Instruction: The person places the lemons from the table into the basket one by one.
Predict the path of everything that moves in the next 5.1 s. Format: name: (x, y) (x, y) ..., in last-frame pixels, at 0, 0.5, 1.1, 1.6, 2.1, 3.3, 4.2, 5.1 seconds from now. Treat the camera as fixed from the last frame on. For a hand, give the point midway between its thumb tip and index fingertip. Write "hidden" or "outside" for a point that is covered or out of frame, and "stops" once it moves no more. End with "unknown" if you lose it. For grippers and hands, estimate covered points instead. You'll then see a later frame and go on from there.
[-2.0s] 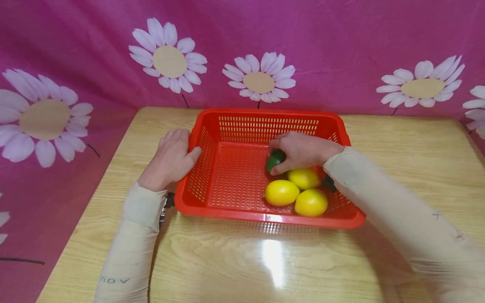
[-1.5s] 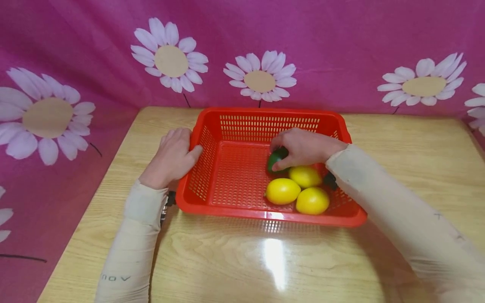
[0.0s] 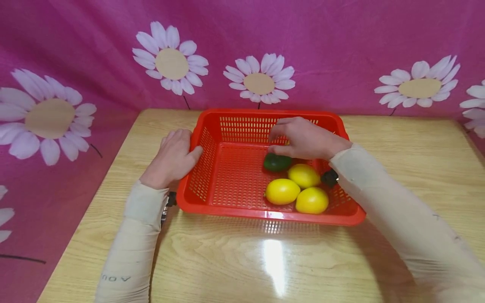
right hand: (271, 149) (273, 141) (293, 128) (310, 127) (333, 118) (348, 122) (347, 133) (335, 148)

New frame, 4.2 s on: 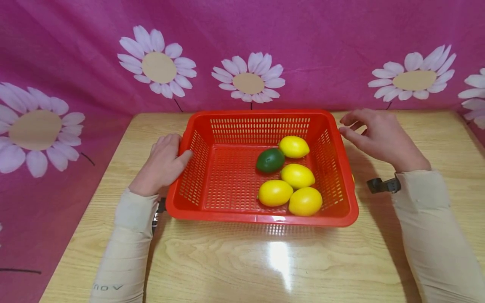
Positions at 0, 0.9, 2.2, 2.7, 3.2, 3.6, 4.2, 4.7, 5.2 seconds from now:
yellow lemon: hidden hidden hidden (345, 141) (350, 135) (354, 131) (356, 120) (347, 116) (329, 120)
right hand: (339, 130) (328, 146) (326, 150) (332, 144) (342, 137) (346, 133) (351, 124) (340, 120) (323, 124)

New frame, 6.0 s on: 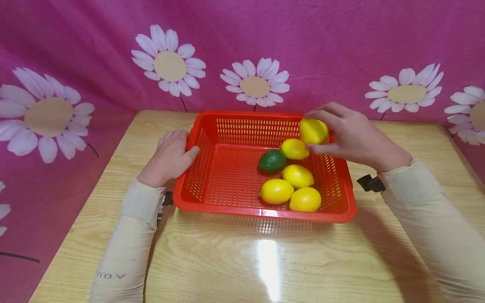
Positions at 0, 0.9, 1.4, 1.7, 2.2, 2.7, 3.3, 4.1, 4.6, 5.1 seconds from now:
yellow lemon: (314, 131) (301, 144) (294, 150) (294, 152) (300, 154) (304, 156) (303, 157) (299, 167) stops
right hand: (308, 135) (296, 150) (289, 157) (290, 159) (297, 161) (301, 164) (299, 165) (294, 172) stops

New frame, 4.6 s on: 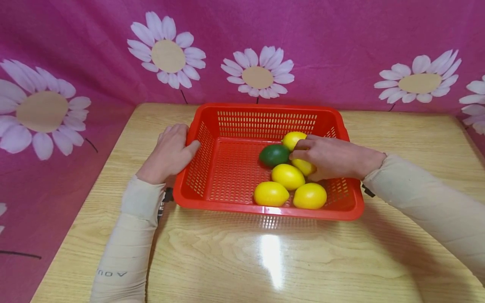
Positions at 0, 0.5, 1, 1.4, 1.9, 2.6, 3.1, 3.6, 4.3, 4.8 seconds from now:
right hand: (299, 169) (298, 171) (298, 171) (300, 168) (304, 164) (313, 156) (322, 150) (334, 145) (358, 144) (366, 151)

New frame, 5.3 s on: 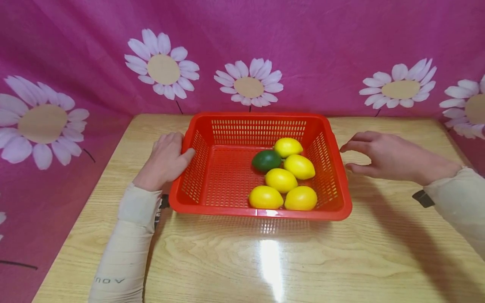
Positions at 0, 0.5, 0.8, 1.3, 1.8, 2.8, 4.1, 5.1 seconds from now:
yellow lemon: hidden hidden hidden hidden hidden (350, 174) (354, 163) (360, 158)
right hand: (344, 162) (335, 171) (332, 175) (328, 181) (332, 186) (332, 181) (342, 167) (349, 163)

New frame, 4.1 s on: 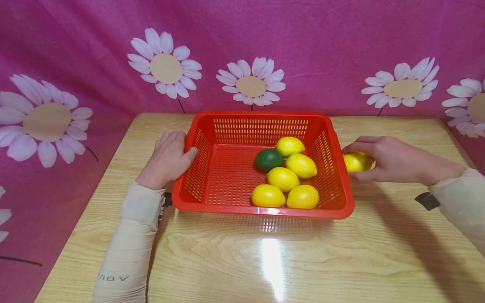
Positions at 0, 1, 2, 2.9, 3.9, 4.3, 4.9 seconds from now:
yellow lemon: (356, 162) (362, 157) (366, 153) (355, 148) (339, 147) (331, 147) (323, 146)
right hand: (345, 166) (352, 162) (355, 158) (346, 153) (330, 152) (323, 152) (315, 152)

